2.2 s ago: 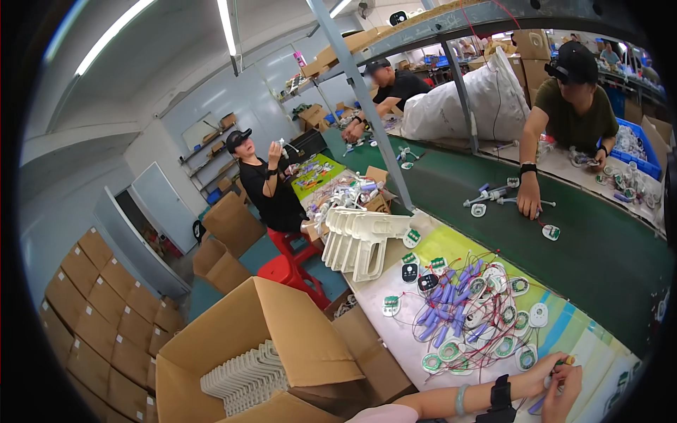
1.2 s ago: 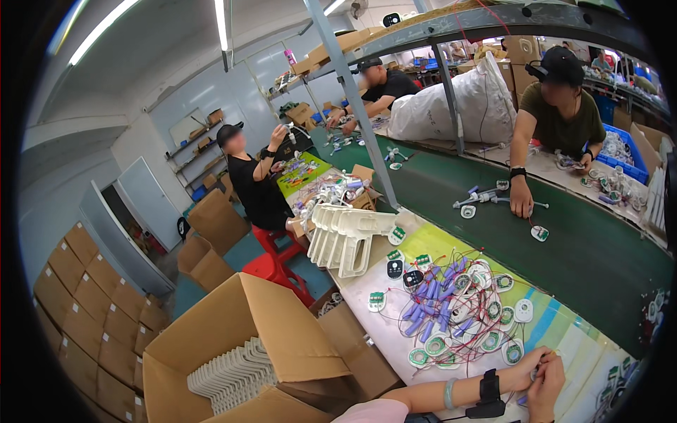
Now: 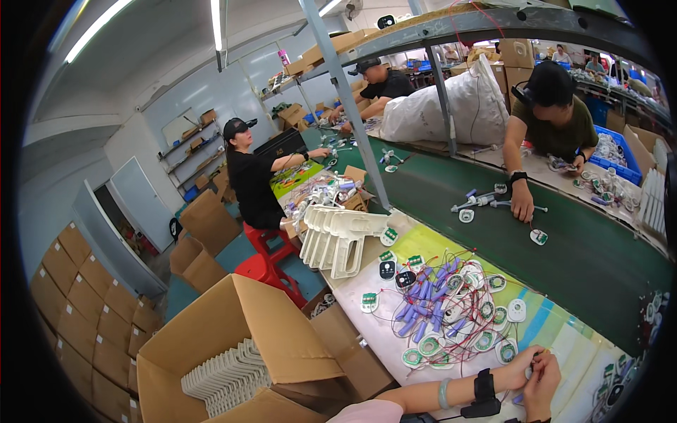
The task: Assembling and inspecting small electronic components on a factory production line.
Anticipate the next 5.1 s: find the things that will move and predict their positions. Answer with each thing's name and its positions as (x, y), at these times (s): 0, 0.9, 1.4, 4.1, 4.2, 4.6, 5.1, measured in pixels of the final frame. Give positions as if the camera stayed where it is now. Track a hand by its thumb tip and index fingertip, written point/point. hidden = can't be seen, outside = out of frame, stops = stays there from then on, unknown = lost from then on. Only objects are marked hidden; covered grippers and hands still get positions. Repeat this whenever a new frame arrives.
right hand: (541, 368)/(539, 367) (535, 370)/(536, 371) (567, 394)/(580, 412) (440, 324)/(438, 302) (425, 298)/(426, 270) (473, 322)/(477, 299) (481, 318)/(483, 302)

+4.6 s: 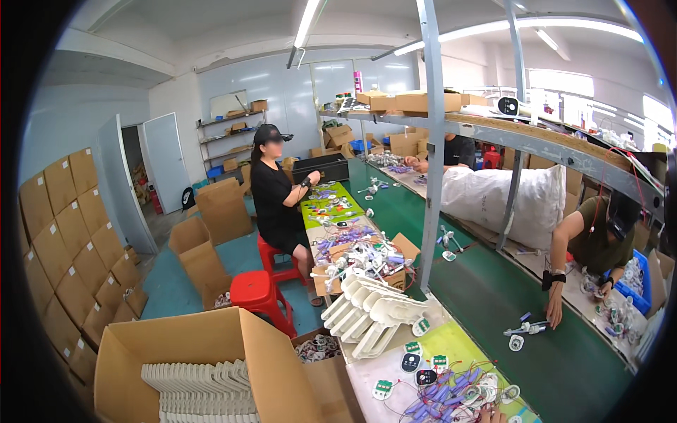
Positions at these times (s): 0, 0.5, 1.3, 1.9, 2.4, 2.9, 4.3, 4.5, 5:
right hand: outside/(486, 410) outside/(488, 412) (532, 417)/(537, 413) outside unknown

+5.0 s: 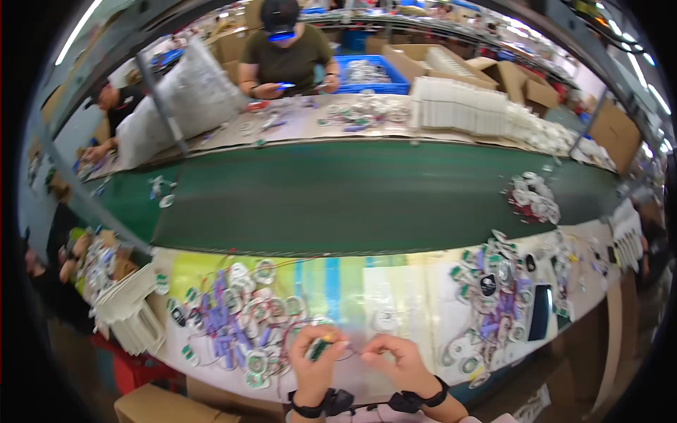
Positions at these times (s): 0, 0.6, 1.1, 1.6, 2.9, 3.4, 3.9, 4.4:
black-faced control panel with green circuit board: (318, 348) (344, 363) (358, 358) (361, 359) (362, 358) (358, 355) (354, 355) (362, 361)
left hand: (344, 345)/(330, 338) (369, 363)/(356, 355) (349, 341)/(354, 338) (354, 342)/(367, 336) (357, 342)/(370, 339) (353, 340)/(365, 335) (350, 339)/(364, 333) (362, 341)/(379, 334)
right hand: (365, 358)/(365, 349) (372, 365)/(388, 359) (370, 362)/(391, 352) (372, 360)/(393, 354) (369, 355)/(390, 352) (366, 354)/(387, 354) (372, 354)/(382, 355) (378, 358)/(381, 358)

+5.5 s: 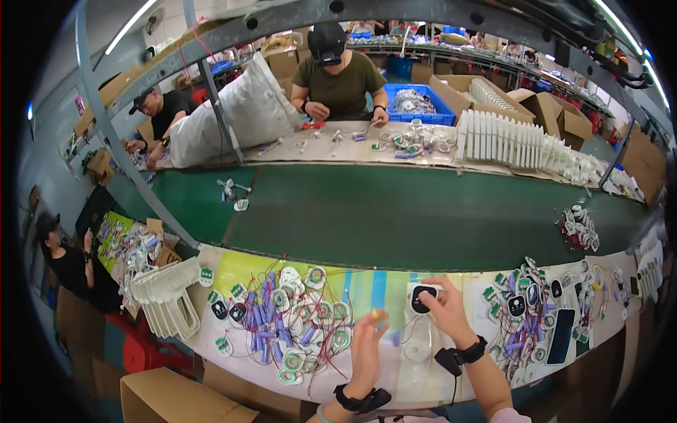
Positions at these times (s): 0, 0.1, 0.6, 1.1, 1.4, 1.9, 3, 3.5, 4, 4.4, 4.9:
black-faced control panel with green circuit board: (424, 298) (432, 288) (438, 283) (461, 225) (478, 150) (495, 131) (487, 205) (488, 208) (515, 202) (588, 220) (534, 273)
purple battery with wire lead: (397, 338) (402, 328) (405, 319) (447, 266) (460, 185) (484, 186) (473, 223) (477, 228) (493, 227) (542, 264) hidden
white LED disc with wire: (417, 349) (419, 348) (417, 347) (427, 312) (459, 193) (465, 217) (475, 237) (479, 238) (487, 237) (526, 276) hidden
left hand: (369, 328)/(376, 313) (374, 342)/(378, 333) (387, 360)/(388, 354) (388, 361)/(389, 354) (393, 356)/(393, 351) (385, 359)/(386, 355) (389, 360)/(390, 356) (390, 360)/(391, 356) (390, 360)/(391, 356) (387, 361)/(387, 359) (383, 360)/(384, 357)
right hand: (422, 299)/(425, 283) (430, 287)/(435, 268) (441, 282)/(448, 260) (466, 221)/(474, 200) (482, 146)/(493, 133) (493, 128)/(504, 120) (487, 202)/(492, 195) (488, 206)/(489, 196) (512, 198)/(512, 192) (589, 214)/(584, 209) (530, 276)/(538, 269)

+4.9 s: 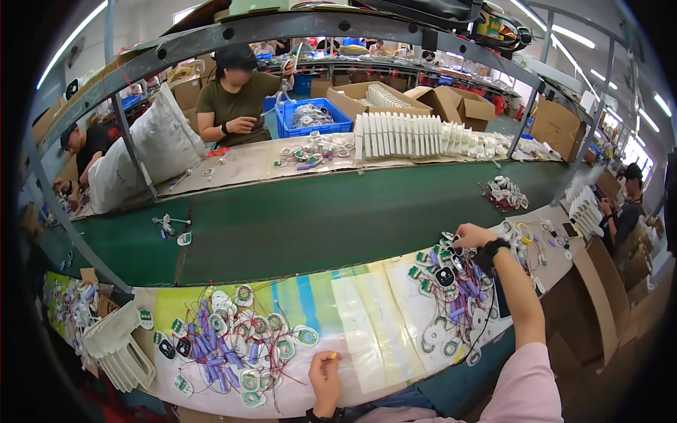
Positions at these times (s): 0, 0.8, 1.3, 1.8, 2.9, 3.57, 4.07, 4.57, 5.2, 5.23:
white disc with green ring board and wire: (306, 335) (306, 335) (328, 307) (359, 276) (370, 279) hidden hidden hidden (402, 316) (402, 316)
purple battery with wire lead: hidden hidden (230, 377) (202, 346) (276, 298) (336, 344) (347, 352) (340, 347) (325, 334) (325, 335)
white LED disc with wire: hidden hidden hidden (237, 345) (306, 358) stops
left hand: (334, 360)/(334, 357) (216, 390)/(203, 383) (240, 373)/(224, 362) (206, 347)/(192, 335) (275, 313)/(265, 296) (347, 347)/(335, 334) (343, 329)/(336, 329) (324, 322)/(316, 314) stops
right hand: (451, 249)/(458, 241) (322, 341)/(316, 315) (329, 306)/(329, 302) (358, 279)/(360, 279) (368, 288)/(369, 275) (390, 300)/(388, 291) (356, 290)/(356, 289) (343, 310)/(342, 306) (329, 321)/(325, 317) (329, 322)/(325, 318)

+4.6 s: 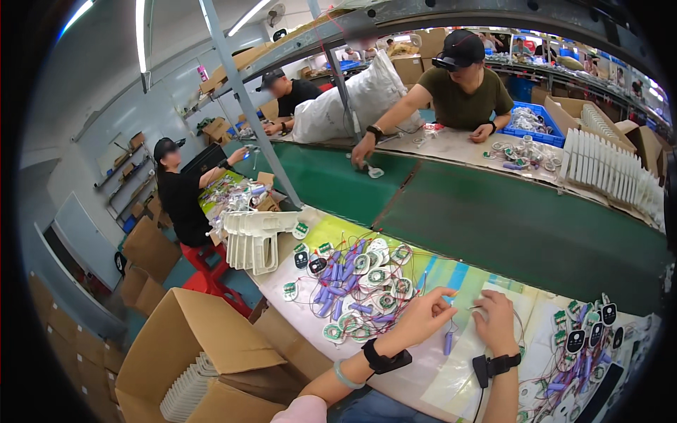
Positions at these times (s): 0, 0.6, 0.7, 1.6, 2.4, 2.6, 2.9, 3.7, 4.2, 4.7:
purple battery with wire lead: (447, 343) (447, 322) (446, 322) (477, 335) (471, 339) (469, 341) (469, 339) (481, 322) (481, 325) (485, 321)
white control panel with green circuit board: (290, 291) (290, 291) (290, 291) (301, 274) (356, 270) (376, 267) (412, 262) (481, 301) (466, 304) (400, 289)
left hand: (455, 310)/(453, 299) (457, 304)/(453, 302) (457, 305)/(454, 302) (306, 285)/(297, 268) (378, 295)/(367, 276) (378, 276)/(361, 263) (418, 263)/(414, 254) (473, 309)/(480, 304) (467, 292)/(474, 300) (401, 267)/(412, 279)
right hand: (478, 314)/(480, 310) (459, 312)/(458, 307) (459, 312)/(458, 307) (478, 304)/(478, 306) (477, 304)/(477, 307) (473, 307)/(473, 308) (476, 306)/(476, 308) (495, 299)/(492, 299) (484, 312)/(483, 310) (490, 307)/(491, 308)

